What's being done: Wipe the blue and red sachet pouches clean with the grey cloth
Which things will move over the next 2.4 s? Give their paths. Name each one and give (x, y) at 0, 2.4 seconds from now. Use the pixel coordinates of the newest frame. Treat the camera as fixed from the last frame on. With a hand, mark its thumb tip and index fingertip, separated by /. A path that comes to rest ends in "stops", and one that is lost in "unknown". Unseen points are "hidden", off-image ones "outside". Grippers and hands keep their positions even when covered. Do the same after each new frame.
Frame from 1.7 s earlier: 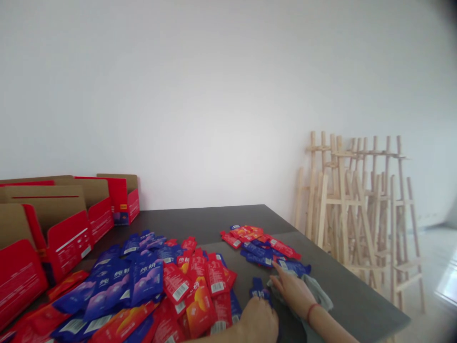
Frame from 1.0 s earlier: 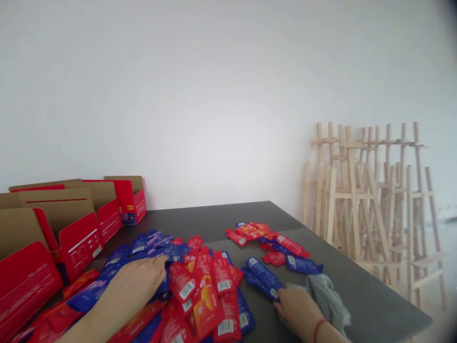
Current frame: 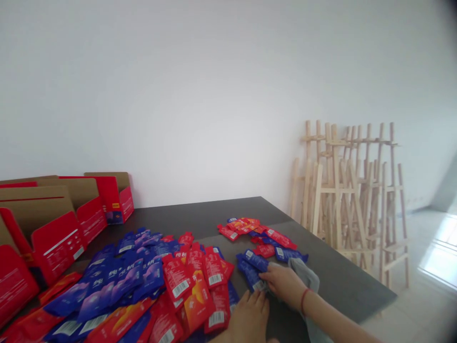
grey cloth: (306, 278) (277, 273)
blue sachet pouch: (252, 277) (263, 308)
blue sachet pouch: (257, 262) (253, 251)
left hand: outside/(269, 302) (267, 333)/(264, 326)
right hand: (269, 280)/(262, 280) (250, 285)/(247, 288)

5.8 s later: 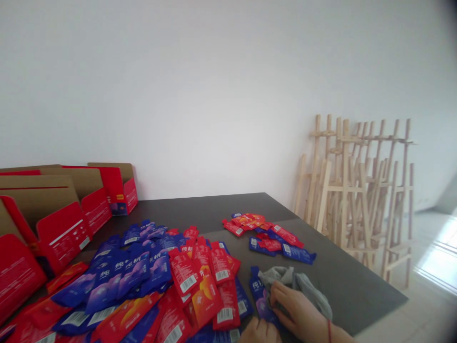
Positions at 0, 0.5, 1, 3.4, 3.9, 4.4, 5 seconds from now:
grey cloth: (300, 284) (296, 272) (293, 263) (297, 289) (302, 278) (306, 277) (307, 279)
blue sachet pouch: hidden (257, 286) (162, 267) stops
blue sachet pouch: (260, 247) (255, 255) (249, 263) hidden hidden hidden (268, 283)
red sachet pouch: (270, 245) (270, 245) (259, 247) stops

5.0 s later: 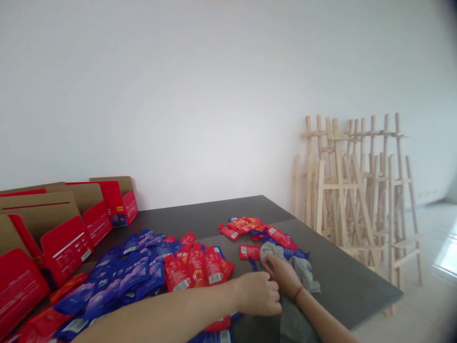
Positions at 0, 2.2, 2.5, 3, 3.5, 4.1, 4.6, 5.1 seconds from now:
grey cloth: (301, 278) (292, 262) (292, 266) (307, 273) (289, 271) (285, 277) (299, 272) (300, 275)
blue sachet pouch: (260, 284) (242, 283) (152, 276) (139, 275) stops
red sachet pouch: (251, 252) (248, 253) (249, 291) (252, 288) (259, 292) (259, 302) (259, 284) (258, 273)
left hand: (274, 306)/(270, 308) (258, 305)/(257, 303) (147, 283)/(170, 270) (247, 301)/(251, 291) (265, 323)/(262, 312) (270, 331)/(270, 321) (263, 307)/(266, 296) (257, 290)/(263, 291)
right hand: (266, 263)/(264, 268) (260, 259)/(255, 254) (268, 283)/(251, 277) (278, 282)/(267, 275) (255, 272)/(250, 269) (256, 289)/(247, 287) (267, 261)/(265, 261) (271, 258)/(266, 256)

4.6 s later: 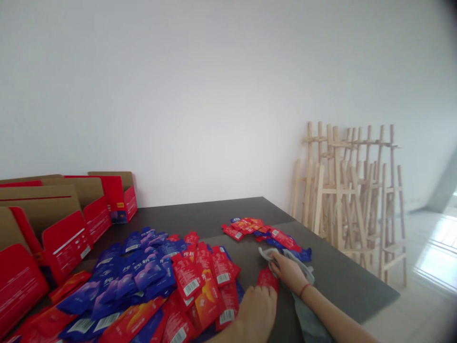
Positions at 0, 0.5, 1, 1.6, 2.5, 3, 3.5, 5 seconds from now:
grey cloth: (303, 273) (304, 276) (298, 279) (280, 272) (328, 292) (321, 278) hidden (305, 290)
red sachet pouch: (268, 284) (266, 274) (258, 294) (259, 299) (260, 286) (209, 275) (180, 280) (181, 279)
blue sachet pouch: (300, 254) (300, 254) (300, 254) (300, 254) (299, 253) (296, 251) hidden (263, 282)
left hand: (270, 308)/(272, 296) (264, 290)/(271, 291) (260, 331)/(259, 320) (269, 333)/(268, 324) (267, 309)/(270, 295) (229, 295)/(241, 290) (163, 295)/(190, 287) (272, 325)/(274, 322)
right hand: (271, 262)/(269, 262) (276, 259)/(271, 257) (265, 283)/(260, 282) (251, 275)/(247, 275) (291, 264)/(287, 256) (284, 267)/(280, 258) unknown

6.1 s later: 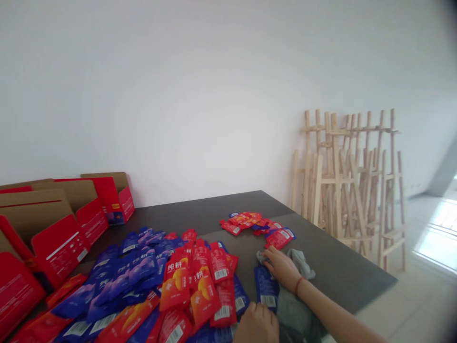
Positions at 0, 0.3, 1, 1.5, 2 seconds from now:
grey cloth: (294, 300) (311, 290) (299, 287) (312, 301) (279, 294)
blue sachet pouch: (266, 289) (264, 280) (255, 267) (264, 284) (260, 285)
left hand: (272, 322)/(270, 321) (270, 321)/(269, 320) (273, 310)/(276, 293) (268, 322)/(268, 317) (276, 324)/(273, 319)
right hand: (267, 264)/(263, 262) (279, 309)/(271, 306) (274, 256)/(270, 255) (277, 273)/(271, 273) (249, 260)/(245, 259)

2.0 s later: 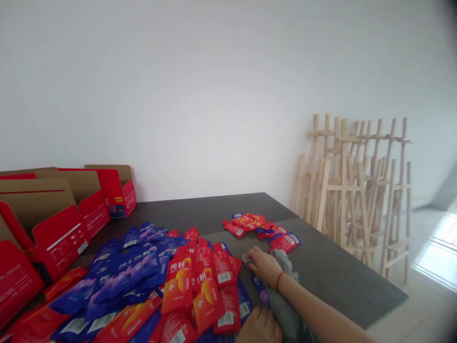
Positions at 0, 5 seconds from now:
grey cloth: (282, 300) (288, 273)
blue sachet pouch: (261, 289) (160, 273)
right hand: (251, 262)/(247, 261) (256, 281)/(251, 281)

